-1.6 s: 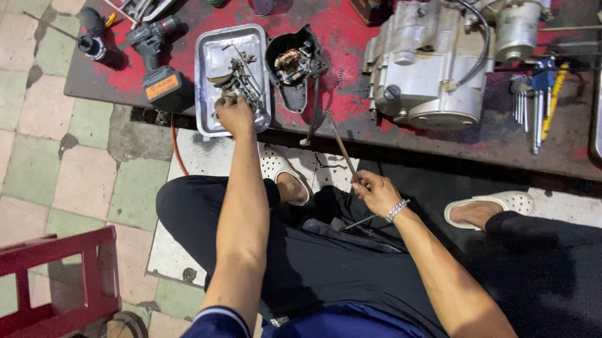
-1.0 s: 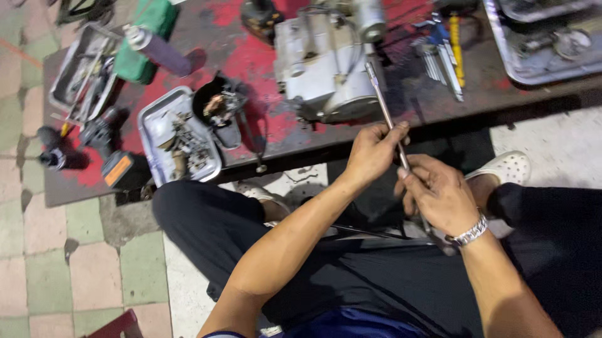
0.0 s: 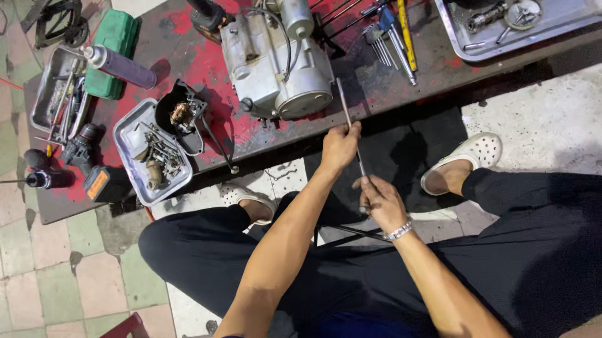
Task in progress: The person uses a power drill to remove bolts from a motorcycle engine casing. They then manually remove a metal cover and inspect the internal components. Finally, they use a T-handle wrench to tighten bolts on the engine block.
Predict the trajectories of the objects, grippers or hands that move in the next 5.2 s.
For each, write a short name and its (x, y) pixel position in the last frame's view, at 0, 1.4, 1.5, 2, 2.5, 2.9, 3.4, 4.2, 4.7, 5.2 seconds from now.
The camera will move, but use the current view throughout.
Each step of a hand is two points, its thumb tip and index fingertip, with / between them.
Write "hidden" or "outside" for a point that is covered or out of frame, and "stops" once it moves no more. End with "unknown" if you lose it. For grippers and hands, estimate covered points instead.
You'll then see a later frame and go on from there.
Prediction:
metal T-handle socket wrench: (356, 146) (350, 137) (352, 137) (351, 140) (342, 138) (341, 132) (343, 140) (343, 150) (353, 132) (346, 136)
left hand: (357, 123)/(356, 137) (400, 185)/(394, 195) (400, 186)/(395, 195) (409, 182)/(395, 197) (350, 185)/(345, 178) (355, 189)/(354, 186) (359, 191)/(357, 187) (344, 201)/(335, 205) (354, 154)/(352, 154) (352, 136)/(355, 142)
right hand: (363, 178)/(354, 190) (364, 167)/(367, 181) (363, 166)/(368, 177) (365, 166)/(366, 170) (345, 170)/(356, 182) (346, 178)/(352, 181) (347, 180)/(349, 187) (361, 192)/(372, 194) (368, 174)/(373, 161) (357, 184)/(362, 175)

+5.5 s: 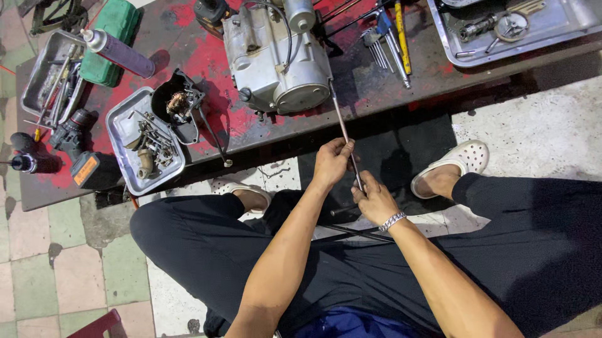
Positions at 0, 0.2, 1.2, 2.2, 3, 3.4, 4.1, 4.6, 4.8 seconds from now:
metal T-handle socket wrench: (347, 141) (346, 140) (348, 146) (346, 146) (347, 147) (346, 150) (351, 153) (351, 159) (350, 158)
left hand: (353, 142)/(355, 146) (353, 141)/(355, 145) (358, 153)/(354, 157) (357, 211)/(342, 208) (327, 199)/(361, 200) (337, 211)/(336, 196) (348, 210)/(369, 210) (317, 197)/(311, 201) (344, 166)/(341, 172)
right hand: (353, 190)/(357, 184) (351, 189)/(355, 184) (358, 186)/(363, 187) (353, 187)/(354, 189) (348, 175)/(350, 174) (345, 178)/(352, 178) (353, 178)/(350, 181) (354, 183)/(356, 185) (354, 185)/(358, 183)

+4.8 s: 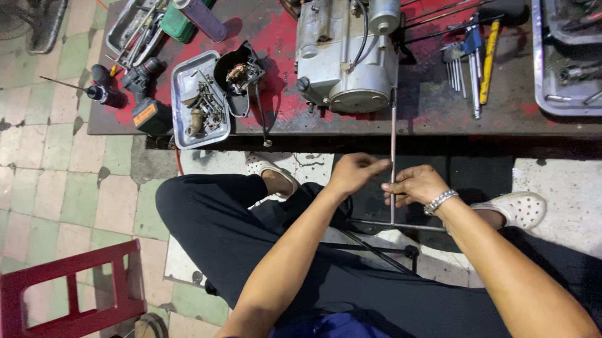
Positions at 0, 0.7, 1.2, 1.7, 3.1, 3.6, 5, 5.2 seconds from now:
metal T-handle socket wrench: (393, 158) (394, 149) (396, 140) (397, 139) (397, 154) (391, 146) stops
left hand: (385, 164)/(380, 169) (402, 148)/(389, 151) (404, 132)/(396, 143) (409, 148)/(399, 155) (404, 144)/(409, 144) (394, 145)/(397, 136) (398, 200)/(382, 190) (375, 197)/(388, 208)
right hand: (389, 186)/(393, 186) (388, 194)/(386, 194) (406, 167)/(387, 194) (394, 179)/(410, 181) (407, 240)/(399, 237) (391, 179)/(386, 181) (380, 176)/(380, 174) (380, 173)/(381, 173)

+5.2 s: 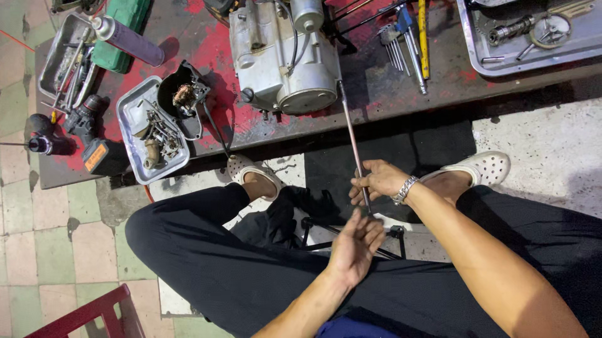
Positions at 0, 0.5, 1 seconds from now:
left hand: (355, 210)/(371, 216) (349, 212)/(354, 218) (342, 216)/(345, 202)

